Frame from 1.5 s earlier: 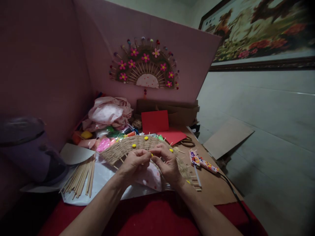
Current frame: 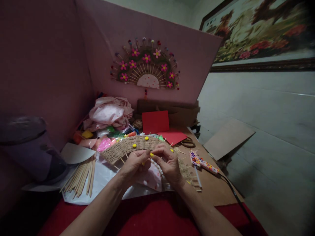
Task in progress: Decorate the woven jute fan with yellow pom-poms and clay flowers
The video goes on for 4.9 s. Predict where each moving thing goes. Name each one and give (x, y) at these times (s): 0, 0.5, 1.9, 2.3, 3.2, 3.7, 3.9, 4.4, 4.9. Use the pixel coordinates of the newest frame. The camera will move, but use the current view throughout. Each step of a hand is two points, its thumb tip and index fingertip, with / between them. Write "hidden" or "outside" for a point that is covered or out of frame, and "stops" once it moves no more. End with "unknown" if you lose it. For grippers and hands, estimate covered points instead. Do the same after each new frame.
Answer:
floral-patterned hot glue gun: (202, 162) (202, 162) (202, 159) (207, 145) (129, 138) (123, 140) stops
small yellow clay ball: (152, 155) (151, 155) hidden hidden (162, 180) stops
left hand: (151, 150)/(147, 162) (151, 150)/(147, 161) (167, 168)/(161, 172) (163, 167)/(160, 170) (163, 183)/(164, 180) stops
right hand: (152, 156)/(152, 156) (152, 156)/(152, 156) (208, 163)/(202, 154) (199, 155)/(201, 154) (137, 149)/(138, 150) (128, 149)/(132, 151) (131, 150)/(128, 149) stops

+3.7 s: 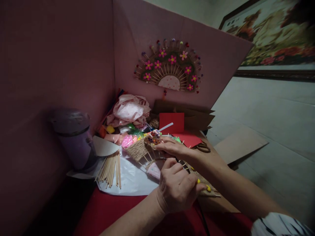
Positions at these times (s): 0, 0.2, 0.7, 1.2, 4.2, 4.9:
floral-patterned hot glue gun: (155, 139) (153, 139) (153, 139) (153, 139) (163, 135) (206, 157)
small yellow clay ball: (198, 181) (199, 182) (199, 181) (198, 180) (197, 180) (193, 171)
left hand: (204, 185)/(199, 181) (204, 186)/(198, 182) (204, 185)/(198, 182) (202, 184)/(197, 181) (201, 182)/(197, 183) (194, 173)/(196, 173)
right hand: (155, 147)/(157, 149) (157, 149)/(153, 147) (157, 148)/(152, 146) (156, 149)/(151, 146) (157, 143)/(164, 146) unknown

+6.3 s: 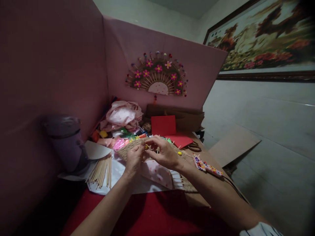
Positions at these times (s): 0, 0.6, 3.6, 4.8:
small yellow clay ball: (146, 147) (144, 148) (134, 144) (134, 143)
left hand: (147, 142)/(149, 148) (144, 145)/(145, 150) (125, 156)/(120, 151) (127, 156)/(123, 148)
right hand: (149, 150)/(145, 146) (145, 151)/(143, 149) (140, 146)/(133, 145) (142, 146)/(136, 146)

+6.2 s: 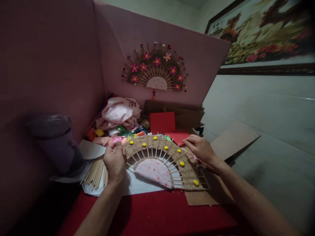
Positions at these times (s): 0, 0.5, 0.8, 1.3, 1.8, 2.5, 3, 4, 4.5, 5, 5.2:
floral-patterned hot glue gun: (199, 161) (203, 162) (207, 160) (216, 150) (206, 142) (217, 147) (235, 154) (211, 148) (146, 157) (130, 156) (126, 157)
yellow clay lump: hidden (142, 154) (142, 154) (151, 162) hidden hidden hidden hidden hidden hidden hidden
left hand: (122, 140)/(122, 144) (151, 151)/(147, 150) (152, 151)/(148, 153) (159, 162)/(156, 162) (153, 165)/(158, 164) (197, 130)/(195, 132) (199, 135)/(198, 137) (176, 137)/(177, 134) unknown
right hand: (185, 141)/(183, 145) (208, 165)/(201, 157) (210, 163)/(204, 156) (210, 157)/(218, 159) (198, 145)/(200, 146) (203, 152)/(206, 154) (219, 158)/(217, 157) (196, 156)/(199, 165) (146, 166)/(151, 166) (137, 164)/(143, 166) (137, 163)/(141, 164)

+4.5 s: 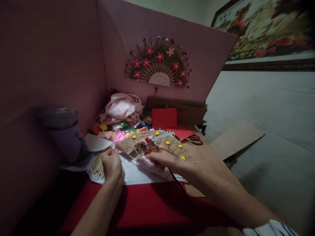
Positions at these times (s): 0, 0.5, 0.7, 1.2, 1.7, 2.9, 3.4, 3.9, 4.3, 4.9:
floral-patterned hot glue gun: (148, 147) (137, 146) (136, 145) (139, 145) (136, 145) (137, 145) (140, 144) (139, 144) (141, 140) (186, 128)
right hand: (147, 158)/(152, 157) (139, 156)/(144, 158) (139, 155)/(142, 156) (140, 155)/(144, 158) (167, 168)/(158, 159) (160, 161)/(148, 155) (140, 153)/(143, 160) (140, 154)/(140, 160) (139, 150)/(146, 155) (179, 134)/(182, 142)

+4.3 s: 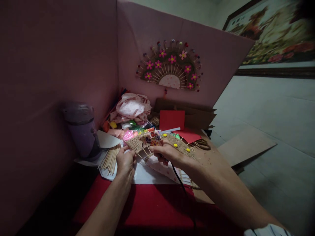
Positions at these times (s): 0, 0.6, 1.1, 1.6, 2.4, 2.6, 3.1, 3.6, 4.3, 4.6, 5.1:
floral-patterned hot glue gun: (154, 140) (199, 130) (218, 164) (222, 168) stops
yellow clay lump: hidden hidden (136, 142) (160, 153) (159, 153) (158, 153) (163, 150) (161, 155) (159, 155) (159, 158) (160, 162)
right hand: (151, 149)/(158, 155) (190, 137)/(193, 145) (224, 170)/(217, 160) (185, 155)/(182, 155) (163, 158)/(162, 160) (162, 160)/(162, 162) (164, 150)/(165, 147) (160, 157)/(159, 152) (160, 155)/(158, 155) (162, 155)/(160, 158) (172, 142)/(170, 141)

